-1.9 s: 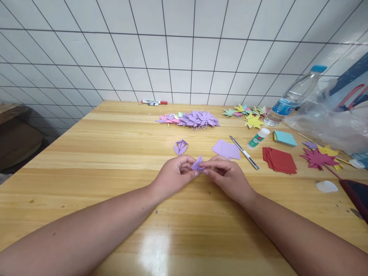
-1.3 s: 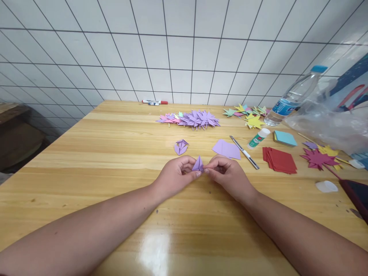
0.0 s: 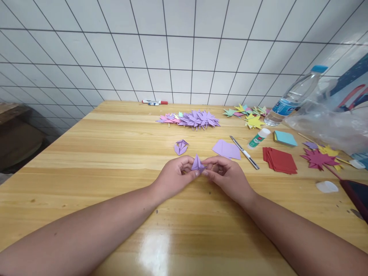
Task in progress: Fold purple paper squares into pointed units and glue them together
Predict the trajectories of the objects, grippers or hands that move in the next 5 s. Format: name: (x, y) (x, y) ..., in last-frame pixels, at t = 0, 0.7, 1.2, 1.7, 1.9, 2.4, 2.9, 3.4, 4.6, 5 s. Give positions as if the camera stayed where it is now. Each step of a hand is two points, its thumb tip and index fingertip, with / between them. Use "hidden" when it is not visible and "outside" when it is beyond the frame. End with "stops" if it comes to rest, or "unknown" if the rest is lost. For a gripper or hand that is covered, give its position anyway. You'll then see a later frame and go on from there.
folded purple paper unit: (198, 164) (198, 164) (198, 166) (199, 167) (200, 167) (202, 166) (200, 170) (200, 168) (202, 174) (201, 173)
left hand: (202, 173)/(202, 169) (203, 172)/(199, 165) (204, 173)/(200, 171) (203, 173)/(200, 170) (201, 173)/(199, 163) (202, 172)/(198, 157) (198, 173)/(197, 153) (200, 173)/(196, 174) (202, 177)/(202, 177) (201, 177)/(202, 177)
right hand: (204, 170)/(203, 166) (202, 171)/(204, 168) (201, 171)/(203, 174) (204, 169)/(205, 173) (203, 171)/(205, 173) (205, 167)/(211, 174) (202, 172)/(205, 175) (202, 173)/(204, 168) (206, 173)/(211, 173) (205, 174)/(201, 160)

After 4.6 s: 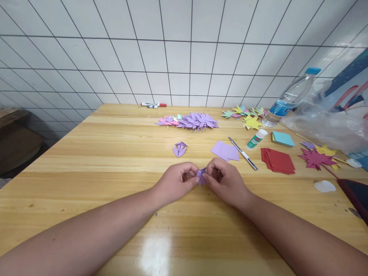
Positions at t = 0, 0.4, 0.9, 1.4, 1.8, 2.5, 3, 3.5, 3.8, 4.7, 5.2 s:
folded purple paper unit: (201, 176) (200, 174) (201, 174) (201, 174) (196, 170) (198, 173) (197, 174) (195, 175) (194, 177) (195, 179) (195, 181)
left hand: (201, 179)/(201, 178) (200, 179)/(201, 179) (200, 175)/(200, 171) (200, 171)/(198, 166) (195, 165)/(197, 161) (196, 169)/(202, 166) (196, 168)/(197, 161) (197, 168)/(198, 164) (197, 169)/(197, 168) (199, 170)/(196, 165) (200, 173)/(199, 166)
right hand: (205, 174)/(210, 175) (204, 176)/(200, 161) (205, 172)/(203, 172) (207, 169)/(210, 168) (214, 168)/(200, 167) (206, 171)/(201, 160) (204, 171)/(202, 171) (206, 176)/(204, 177) (203, 178)/(200, 177) (206, 176)/(200, 170) (204, 179)/(200, 178)

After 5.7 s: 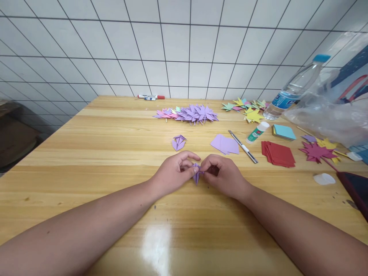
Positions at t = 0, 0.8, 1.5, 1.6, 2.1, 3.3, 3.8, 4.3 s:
left hand: (199, 169)/(200, 161) (199, 167)/(199, 161) (198, 164)/(197, 157) (199, 164)/(197, 157) (197, 163)/(196, 156) (200, 166)/(197, 168) (200, 168)/(198, 172) (201, 169)/(199, 169)
right hand: (205, 174)/(202, 175) (202, 175)/(201, 175) (201, 169)/(197, 173) (201, 168)/(197, 172) (203, 172)/(195, 170) (200, 171)/(202, 174) (199, 172)/(201, 176) (199, 175)/(201, 180)

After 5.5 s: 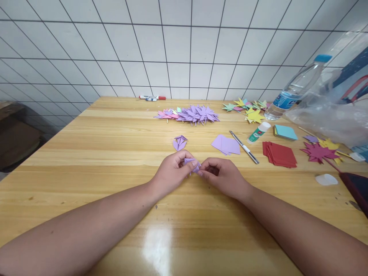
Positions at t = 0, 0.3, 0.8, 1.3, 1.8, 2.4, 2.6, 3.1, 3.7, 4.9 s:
folded purple paper unit: (193, 165) (195, 165) (194, 167) (199, 168) (200, 169) (194, 153) (179, 138) (171, 143) (172, 141) (167, 146)
left hand: (198, 162)/(196, 165) (199, 162)/(196, 164) (199, 161)/(194, 164) (199, 163)/(198, 168) (202, 167)/(199, 171) (195, 155)/(194, 160) (179, 143)/(181, 145) (166, 139)/(165, 130) (171, 139)/(173, 135) (165, 145)/(169, 152)
right hand: (199, 172)/(201, 175) (202, 167)/(203, 176) (200, 172)/(201, 176) (203, 163)/(204, 172) (203, 163)/(205, 167) (213, 155)/(212, 152) (224, 148)/(221, 145) (230, 150)/(228, 141) (232, 154)/(227, 142) unknown

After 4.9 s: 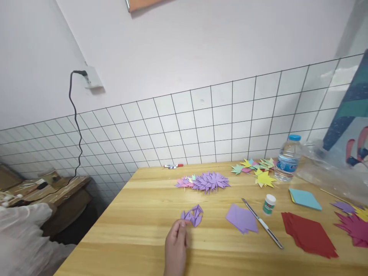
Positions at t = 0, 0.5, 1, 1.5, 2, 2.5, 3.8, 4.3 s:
purple paper square: (242, 219) (242, 219) (242, 219) (242, 219) (235, 215) (220, 240) (224, 241) (224, 240)
left hand: (185, 222)/(189, 226) (193, 223)/(197, 229) (214, 229)/(219, 236) (210, 228)/(213, 234) (214, 233)/(227, 248) (220, 239)/(223, 245) (226, 245)/(226, 252) (226, 244)/(225, 255)

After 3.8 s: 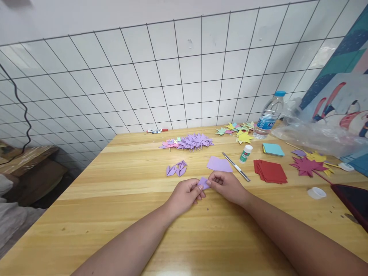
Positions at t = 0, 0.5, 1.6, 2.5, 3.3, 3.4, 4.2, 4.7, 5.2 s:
purple paper square: (204, 183) (204, 183) (208, 182) (202, 180) (208, 176) (207, 176) (207, 180) (208, 180) (203, 178)
left hand: (205, 186)/(205, 192) (205, 185)/(204, 194) (205, 186)/(205, 194) (200, 183)/(201, 189) (203, 183)/(201, 190) (204, 183)/(201, 190) (201, 182)/(205, 183) (204, 187)/(203, 182) (200, 182)/(198, 177)
right hand: (207, 181)/(209, 185) (208, 181)/(210, 186) (205, 190)/(207, 189) (210, 178)/(212, 183) (209, 179)/(210, 183) (208, 179)/(211, 183) (209, 181)/(211, 185) (215, 183)/(213, 174) (213, 182)/(210, 166)

